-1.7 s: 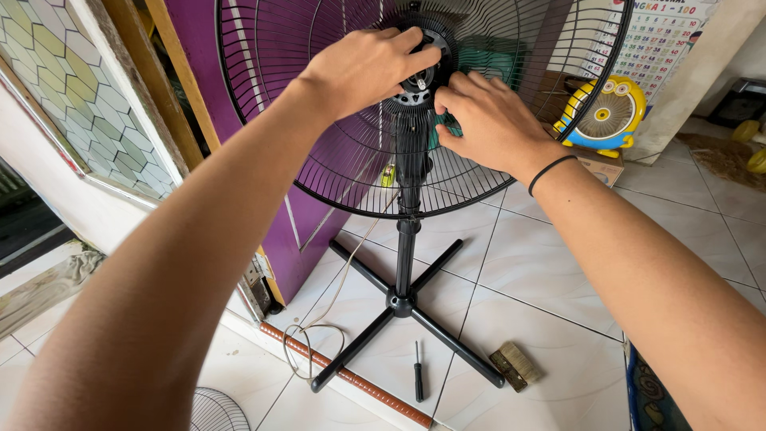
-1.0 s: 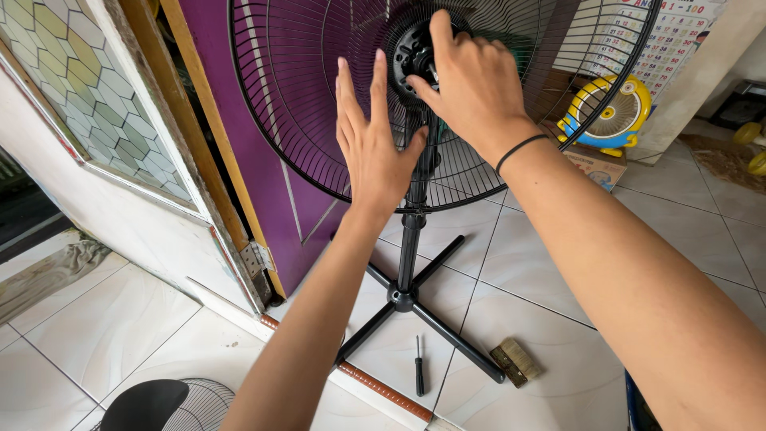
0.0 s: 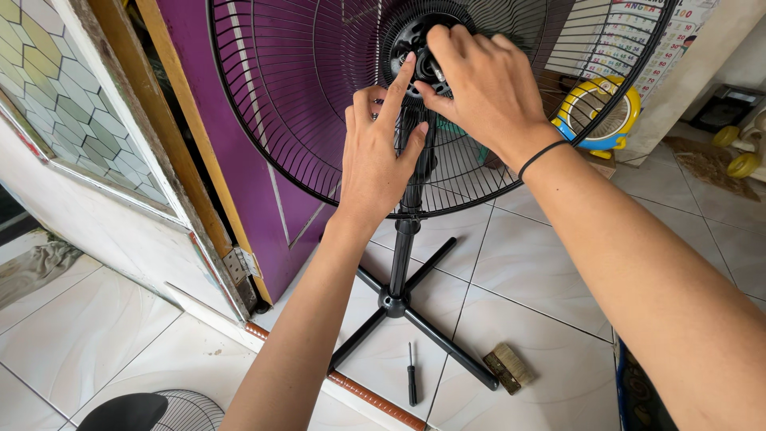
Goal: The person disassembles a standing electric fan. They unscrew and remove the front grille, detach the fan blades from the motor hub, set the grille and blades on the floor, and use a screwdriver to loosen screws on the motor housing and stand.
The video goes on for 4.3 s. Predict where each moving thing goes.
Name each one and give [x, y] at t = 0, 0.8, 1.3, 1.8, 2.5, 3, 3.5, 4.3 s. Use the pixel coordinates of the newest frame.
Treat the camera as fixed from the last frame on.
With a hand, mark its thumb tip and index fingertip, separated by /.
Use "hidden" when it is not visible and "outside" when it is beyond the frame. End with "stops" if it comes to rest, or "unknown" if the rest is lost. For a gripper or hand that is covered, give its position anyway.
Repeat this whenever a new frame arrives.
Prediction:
left hand: [425, 128]/[410, 60] [430, 130]/[407, 63] [403, 86]/[446, 25] [410, 83]/[456, 31] [424, 90]/[441, 30] [419, 86]/[438, 27] [419, 85]/[440, 21] [417, 86]/[442, 30]
right hand: [421, 83]/[441, 42] [439, 89]/[428, 43] [433, 100]/[458, 41] [428, 115]/[456, 55] [420, 130]/[460, 60] [417, 130]/[463, 58] stops

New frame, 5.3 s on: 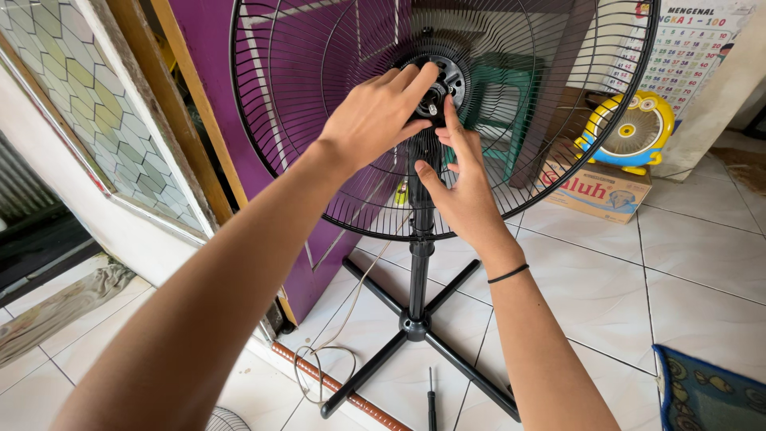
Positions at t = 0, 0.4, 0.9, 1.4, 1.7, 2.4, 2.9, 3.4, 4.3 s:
left hand: [425, 124]/[429, 70] [419, 124]/[428, 73] [422, 123]/[429, 65] [415, 124]/[427, 71] stops

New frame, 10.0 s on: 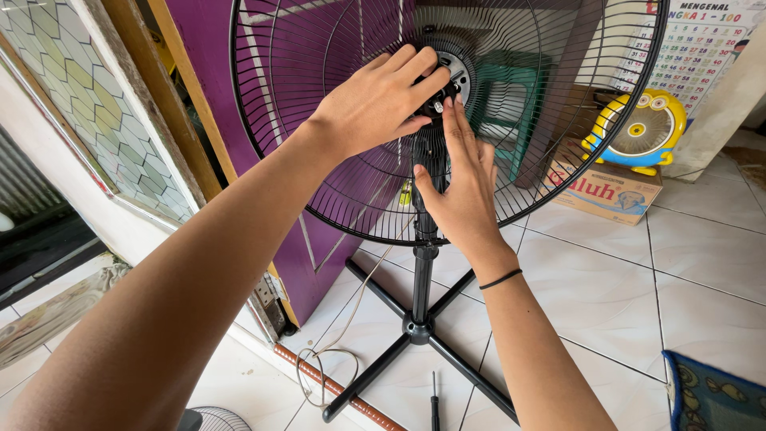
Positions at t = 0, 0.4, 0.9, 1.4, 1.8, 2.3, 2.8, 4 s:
black plastic ring nut: [438, 98] [435, 102] [435, 107] [429, 109] [419, 125] [395, 215] [359, 300] [306, 325]
left hand: [423, 123]/[443, 72] [429, 125]/[440, 67] [428, 131]/[439, 76] [419, 135]/[432, 81] [413, 152]/[419, 101] [399, 234]/[391, 187] [329, 308]/[325, 270] [272, 354]/[276, 334]
right hand: [416, 172]/[449, 101] [418, 162]/[459, 97] [417, 161]/[465, 92] [428, 165]/[457, 96] [430, 168]/[442, 112] [408, 232]/[408, 191] [381, 317]/[370, 280] [317, 336]/[312, 317]

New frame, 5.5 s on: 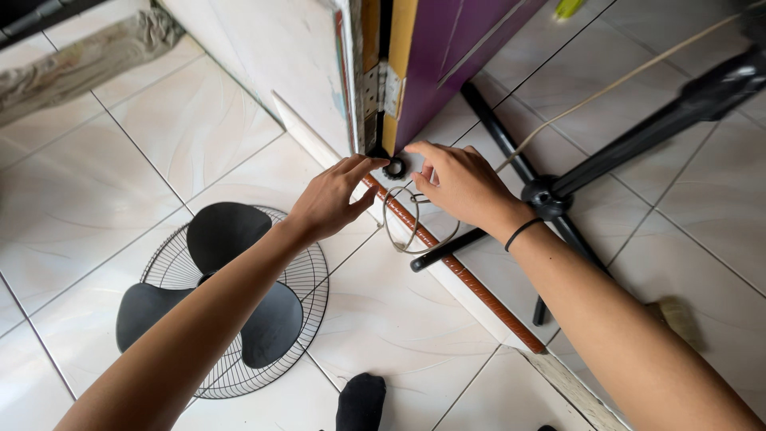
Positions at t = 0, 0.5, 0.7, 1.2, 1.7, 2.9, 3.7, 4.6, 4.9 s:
left hand: [376, 192]/[385, 157] [488, 198]/[497, 170] [626, 171]/[648, 120] unknown
right hand: [415, 178]/[411, 152] [521, 232]/[520, 190] [697, 201]/[687, 158] unknown

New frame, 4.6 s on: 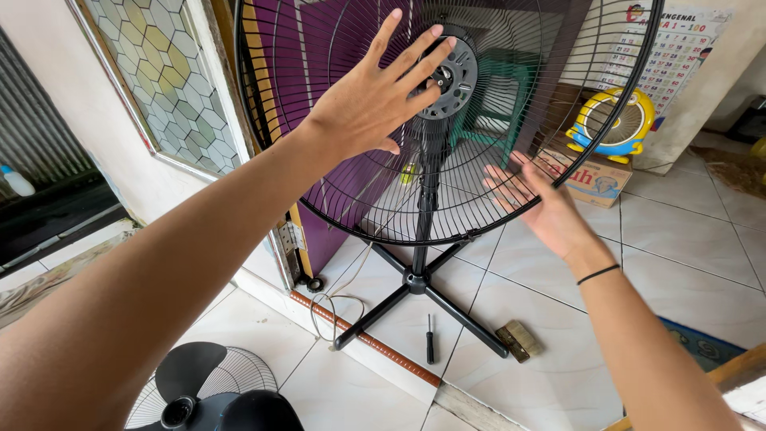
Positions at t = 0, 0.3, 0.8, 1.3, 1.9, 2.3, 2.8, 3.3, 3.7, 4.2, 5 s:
black wire rear fan grille: [440, 77] [443, 82] [456, 116] [454, 141] [353, 151] [217, 228] [104, 404] outside outside outside outside
left hand: [393, 150]/[433, 79] [387, 153]/[434, 83] [392, 167]/[456, 111] [385, 196]/[438, 147] [292, 217]/[332, 164] [171, 312]/[193, 247] outside/[106, 410] outside outside outside outside
right hand: [531, 168]/[514, 157] [641, 132]/[670, 125] [460, 187]/[454, 121] [469, 212]/[465, 151] [382, 218]/[372, 163] [260, 284]/[226, 237] [165, 429]/[126, 396] outside outside outside outside

